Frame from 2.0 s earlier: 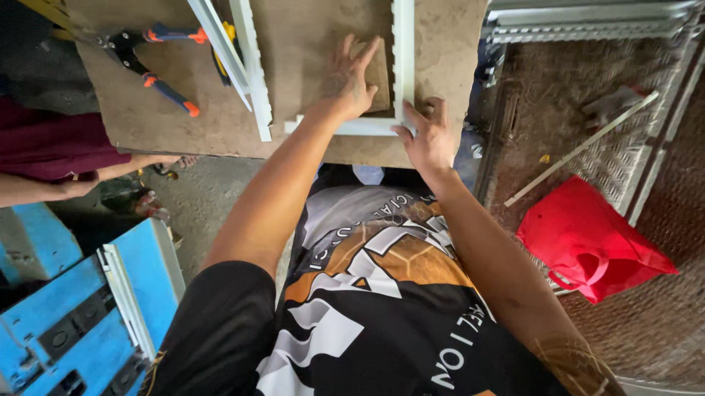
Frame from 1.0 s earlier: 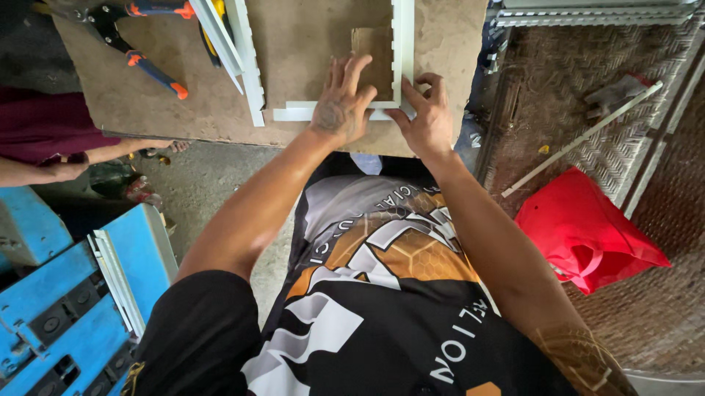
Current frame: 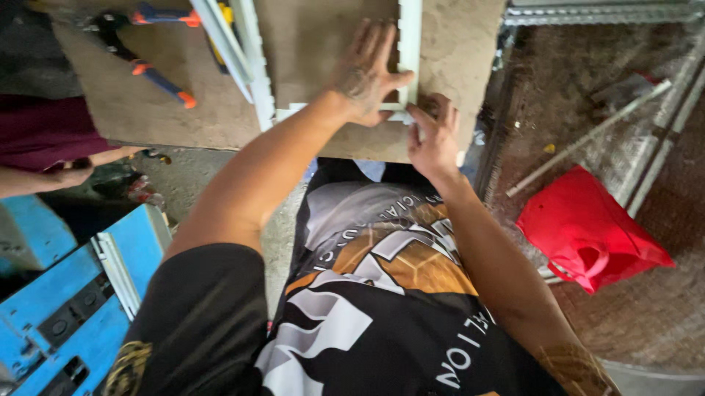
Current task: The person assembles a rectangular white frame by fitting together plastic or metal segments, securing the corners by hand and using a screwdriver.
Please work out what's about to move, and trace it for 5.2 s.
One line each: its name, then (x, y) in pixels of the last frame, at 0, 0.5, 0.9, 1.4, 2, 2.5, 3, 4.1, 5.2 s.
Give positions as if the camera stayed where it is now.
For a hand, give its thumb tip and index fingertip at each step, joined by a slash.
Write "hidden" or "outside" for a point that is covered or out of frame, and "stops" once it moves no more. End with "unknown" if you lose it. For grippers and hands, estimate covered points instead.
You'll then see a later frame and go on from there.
white L-shaped frame: (409, 59) (398, 42) (390, 25) (403, 44) (397, 41) (389, 59) (383, 58) (381, 50) (386, 36)
yellow-handled pliers: (219, 38) (219, 38) (219, 38) (219, 38) (322, 122) (394, 181) (380, 130) (387, 125) (438, 119)
short white frame segment: (224, 42) (224, 42) outside (175, 52) stops
left hand: (385, 117)/(408, 75) (364, 127)/(397, 88) (353, 125)/(383, 91) (364, 129)/(394, 98) (383, 116)/(400, 76) (377, 116)/(396, 75) (371, 108)/(390, 68) (374, 103)/(388, 66) (381, 95)/(394, 56)
right hand: (415, 128)/(410, 108) (278, 159)/(275, 135) (179, 59)/outside (186, 38)/(213, 0) (268, 168)/(270, 126) (404, 207)/(394, 177) (389, 147)/(396, 144) (388, 145)/(399, 131) (427, 141)/(429, 129)

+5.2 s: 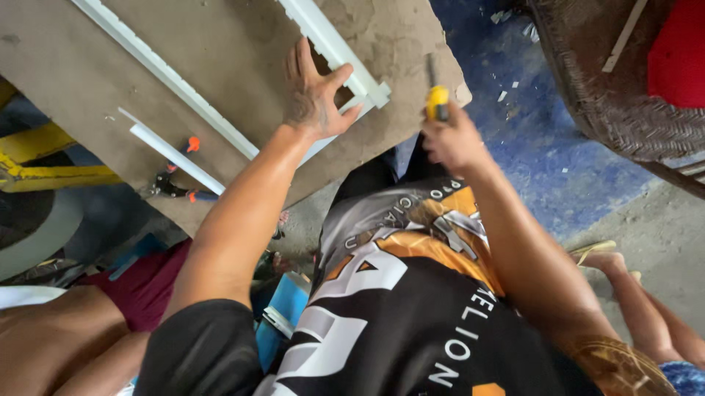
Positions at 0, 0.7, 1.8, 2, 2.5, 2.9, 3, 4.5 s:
white L-shaped frame: (337, 55) (306, 105) (369, 68) (366, 84) (384, 82) (361, 95) (362, 105) (355, 91)
yellow-handled pliers: (436, 99) (475, 139) (451, 124) (426, 140) (425, 138) (417, 140) (426, 157) (429, 128)
left hand: (358, 106)/(353, 68) (372, 214)/(331, 135) (390, 131)/(386, 89) (381, 137)/(381, 102) (397, 122)/(393, 90) (374, 140)/(371, 109) (372, 145)/(370, 114) (368, 137)/(364, 102)
right hand: (422, 128)/(423, 115) (459, 160)/(461, 155) (440, 147)/(439, 133) (428, 161)/(430, 149) (425, 156)/(428, 145) (423, 163)/(428, 146) (437, 171)/(433, 151) (456, 142)/(452, 121)

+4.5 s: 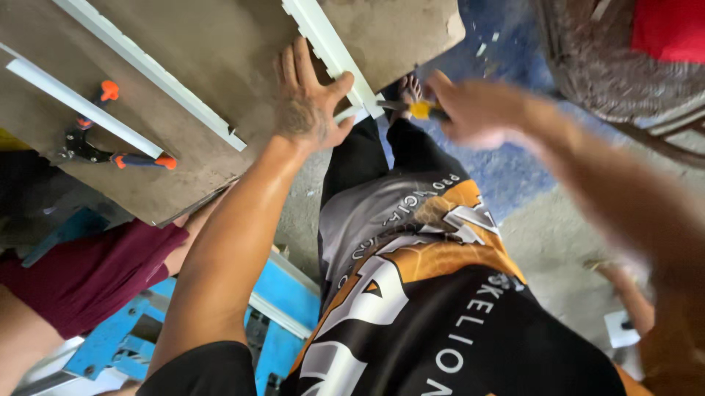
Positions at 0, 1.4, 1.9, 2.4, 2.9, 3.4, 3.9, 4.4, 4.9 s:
white L-shaped frame: (337, 62) (339, 60) (338, 60) (338, 59) (333, 54) (324, 99) (323, 64) (352, 47) (351, 47)
yellow-handled pliers: (419, 110) (393, 135) (391, 133) (394, 134) (395, 134) (382, 132) (392, 123) (410, 126) (402, 120)
left hand: (351, 115)/(348, 75) (347, 106)/(346, 65) (347, 106)/(345, 66) (348, 104)/(347, 64) (347, 107)/(343, 63) (340, 181)/(340, 120) (343, 132)/(334, 79) (361, 96)/(359, 53) (360, 94)/(358, 52)
right hand: (448, 128)/(444, 103) (398, 162)/(402, 138) (394, 158)/(402, 141) (397, 159)/(403, 136) (390, 148)/(397, 135) (347, 141)/(355, 123) (376, 129)/(374, 106) (400, 139)/(417, 134) (397, 138)/(415, 131)

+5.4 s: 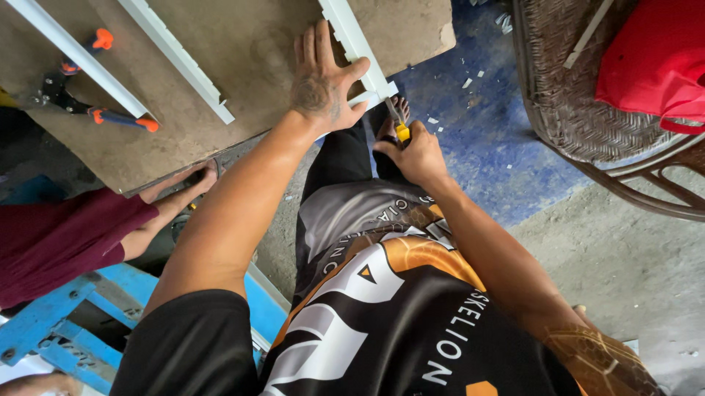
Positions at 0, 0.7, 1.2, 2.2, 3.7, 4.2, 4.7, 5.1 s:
white L-shaped frame: (357, 51) (357, 50) (355, 49) (369, 28) outside (358, 39) (347, 70) (343, 71)
yellow-handled pliers: (401, 130) (403, 126) (398, 131) (435, 159) outside outside hidden hidden
tin snips with blue and orange handles: (73, 95) (73, 95) (73, 95) (73, 95) outside (344, 160) (390, 193) (382, 180)
left hand: (365, 102)/(365, 62) (364, 99)/(364, 59) (363, 100)/(363, 60) (375, 119)/(386, 77) (382, 153)/(384, 113) (369, 128)/(376, 90) (344, 117)/(351, 74) (342, 114)/(345, 72)
right hand: (382, 142)/(409, 138) (392, 133)/(413, 125) (390, 141)/(400, 122) (419, 168)/(428, 144) (116, 84)/outside (381, 182)/(378, 145) (396, 196)/(396, 175) (391, 188)/(389, 166)

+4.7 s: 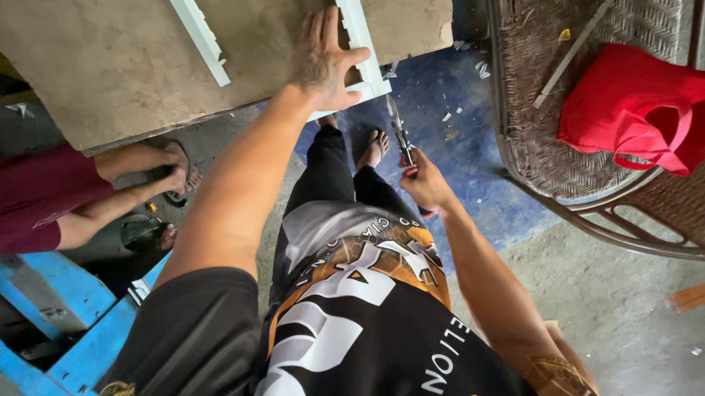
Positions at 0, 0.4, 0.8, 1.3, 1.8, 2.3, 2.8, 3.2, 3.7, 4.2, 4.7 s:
tin snips with blue and orange handles: (404, 147) (398, 138) (399, 137) (400, 136) (401, 133) (401, 143) (400, 137) (401, 135) (401, 131) (411, 136) (444, 108)
right hand: (403, 180)/(403, 161) (398, 172)/(396, 153) (397, 170)/(394, 147) (399, 169)/(400, 158) (399, 166)/(400, 156) (401, 176)/(399, 161) (402, 172)/(401, 160) (403, 169)/(405, 160) (402, 165)/(405, 156) (421, 171)/(415, 154) (472, 130)/(464, 123)

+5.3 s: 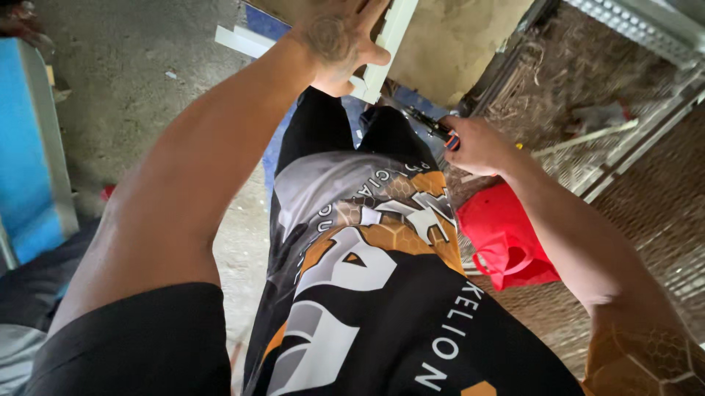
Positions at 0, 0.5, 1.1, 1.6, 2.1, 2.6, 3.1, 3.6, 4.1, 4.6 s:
white L-shaped frame: (391, 40) (387, 42) (383, 36) outside outside outside (380, 22) (379, 26) (383, 26) outside
yellow-handled pliers: hidden hidden hidden outside outside (499, 69) (415, 114) (409, 105) (411, 109) (371, 94)
tin snips with blue and orange handles: (432, 125) (426, 124) (443, 132) outside outside stops
right hand: (447, 151)/(441, 123) (448, 148)/(439, 123) (457, 160)/(459, 141) outside outside (496, 107)/(505, 114) (431, 137)/(424, 128) (428, 124)/(415, 111) (426, 123)/(419, 100) (395, 121)/(402, 113)

